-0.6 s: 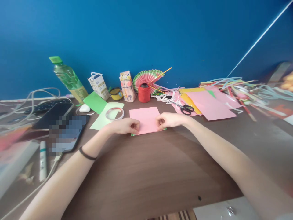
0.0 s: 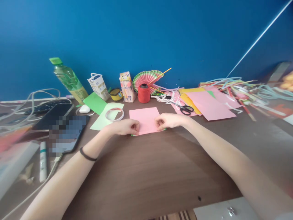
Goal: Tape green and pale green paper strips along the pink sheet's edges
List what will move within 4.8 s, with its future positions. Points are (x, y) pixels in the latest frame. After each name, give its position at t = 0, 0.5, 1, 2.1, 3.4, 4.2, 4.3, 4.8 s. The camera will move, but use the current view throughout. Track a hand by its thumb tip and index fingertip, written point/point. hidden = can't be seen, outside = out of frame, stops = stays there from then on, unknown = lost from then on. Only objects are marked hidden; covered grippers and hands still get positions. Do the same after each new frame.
pink paper sheet with green edge strips: (146, 121) (146, 121) (146, 120) (146, 121) (146, 121) (146, 120) (146, 119) (144, 110)
left hand: (139, 134)/(136, 133) (139, 134)/(146, 131) (140, 133)/(148, 132) (133, 134)/(142, 135) (133, 134)/(135, 135) (132, 132)/(133, 133) (131, 129)/(132, 131) (128, 109)/(128, 111)
right hand: (159, 131)/(161, 129) (158, 131)/(152, 129) (157, 131)/(149, 131) (165, 129)/(156, 133) (164, 129)/(158, 131) (165, 129)/(163, 128) (164, 130)/(163, 128) (160, 107)/(157, 108)

